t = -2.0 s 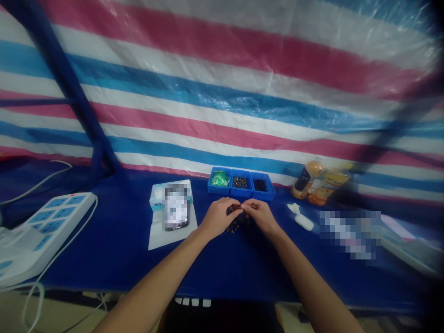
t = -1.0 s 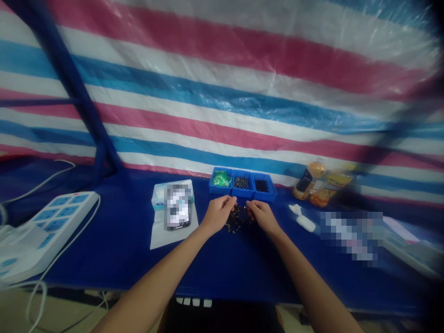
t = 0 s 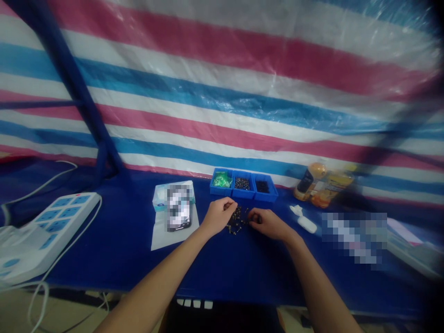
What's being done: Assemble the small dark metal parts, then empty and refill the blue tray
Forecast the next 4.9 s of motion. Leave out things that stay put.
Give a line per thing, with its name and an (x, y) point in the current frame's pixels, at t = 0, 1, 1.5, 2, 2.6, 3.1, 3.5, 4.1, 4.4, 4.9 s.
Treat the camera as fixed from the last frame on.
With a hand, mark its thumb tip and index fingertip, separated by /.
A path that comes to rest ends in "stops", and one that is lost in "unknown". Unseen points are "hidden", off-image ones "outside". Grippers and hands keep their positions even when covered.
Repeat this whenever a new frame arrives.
small dark metal part: (235, 204) (239, 208) (242, 212) (243, 208) (235, 204) (235, 205) (242, 208) (241, 205) (236, 203) (236, 207)
left hand: (236, 204)/(237, 209) (239, 207)/(241, 210) (245, 215)/(244, 213) (243, 207)/(243, 206) (235, 205)/(237, 206) (236, 206)/(238, 207) (242, 210)/(242, 208) (239, 204)/(240, 207) (236, 202)/(237, 206) (236, 207)/(238, 209)
right hand: (252, 224)/(249, 221) (247, 211)/(246, 210) (244, 212)/(244, 213) (246, 208)/(245, 211) (252, 207)/(245, 203) (251, 205)/(246, 205) (245, 206)/(243, 206) (247, 202)/(248, 211) (249, 206)/(249, 204) (251, 220)/(250, 222)

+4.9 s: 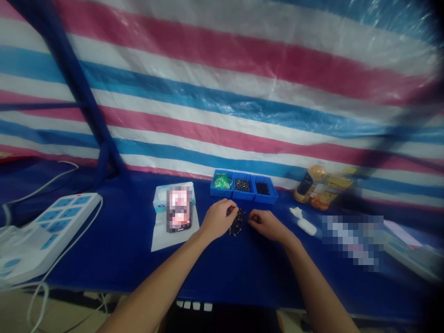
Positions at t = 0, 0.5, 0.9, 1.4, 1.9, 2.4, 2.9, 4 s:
right hand: (251, 222)/(250, 223) (252, 213)/(247, 214) (246, 211)/(243, 209) (245, 207)/(243, 209) (250, 203)/(250, 209) (247, 213)/(239, 207) (244, 215)/(237, 212) (245, 209)/(244, 212)

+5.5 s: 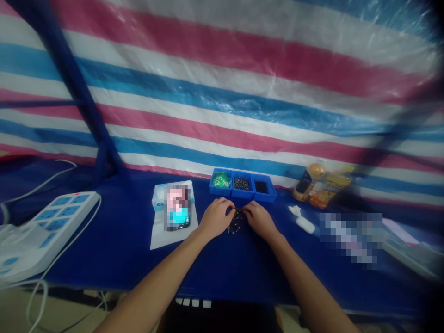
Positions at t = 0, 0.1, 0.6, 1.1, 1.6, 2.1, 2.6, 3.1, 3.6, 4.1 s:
right hand: (245, 210)/(241, 210) (245, 210)/(241, 208) (244, 209)/(242, 207) (243, 208)/(240, 210) (242, 208)/(241, 208) (249, 200)/(249, 196) (243, 219)/(239, 215) (246, 210)/(241, 210) (244, 207)/(242, 205) (246, 203)/(246, 210)

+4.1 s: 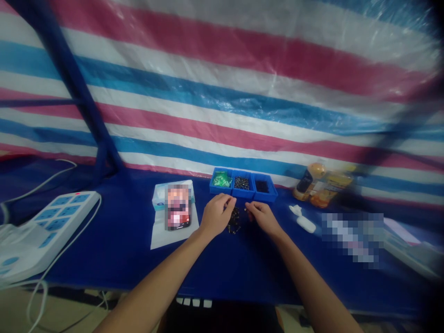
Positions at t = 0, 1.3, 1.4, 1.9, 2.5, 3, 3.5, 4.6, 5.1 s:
left hand: (235, 200)/(235, 205) (230, 210)/(234, 210) (230, 210)/(234, 210) (234, 205)/(239, 203) (239, 208)/(245, 202) (238, 208)/(245, 201) (236, 205)/(241, 199) (235, 199)/(234, 208) (230, 208)/(235, 206)
right hand: (247, 202)/(247, 210) (245, 208)/(240, 206) (245, 207)/(241, 205) (248, 202)/(245, 200) (247, 203)/(245, 200) (249, 201)/(248, 205) (245, 205)/(244, 201) (247, 202)/(247, 199) (245, 215)/(237, 210)

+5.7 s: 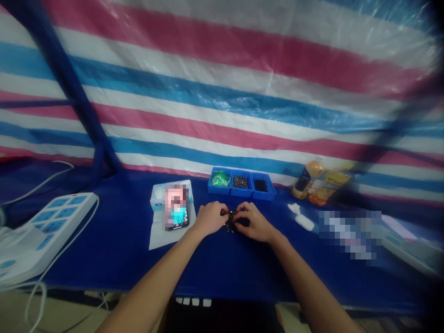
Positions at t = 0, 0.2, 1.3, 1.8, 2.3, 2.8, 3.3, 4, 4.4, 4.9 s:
small dark metal part: hidden hidden (258, 193) (249, 201) (248, 202) (247, 202) (242, 204) (238, 209) (237, 210) (248, 203)
left hand: (227, 214)/(228, 214) (227, 214)/(229, 215) (230, 205)/(229, 208) (226, 218)/(228, 217) (227, 221)/(227, 220) (225, 219)/(225, 218) (228, 212)/(228, 213) (235, 212)/(237, 213) stops
right hand: (238, 226)/(233, 223) (237, 226)/(233, 223) (259, 193)/(258, 195) (248, 200)/(248, 203) (247, 202)/(247, 204) (247, 202)/(247, 204) (243, 206)/(241, 207) (240, 208)/(241, 217) (240, 209)/(239, 213) (248, 200)/(250, 209)

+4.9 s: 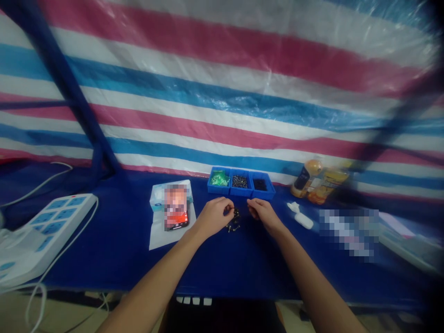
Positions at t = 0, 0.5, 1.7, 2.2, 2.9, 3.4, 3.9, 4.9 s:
left hand: (232, 209)/(233, 210) (233, 209)/(236, 210) (229, 224)/(227, 221) (225, 232)/(228, 227) (226, 229)/(227, 226) (227, 223)/(228, 221) (226, 220)/(228, 219) (227, 216)/(230, 215)
right hand: (248, 200)/(250, 208) (247, 201)/(245, 203) (245, 210)/(242, 208) (242, 217)/(236, 216) (241, 215)/(240, 214) (245, 207)/(243, 199) (248, 202)/(248, 200) (242, 211)/(243, 211)

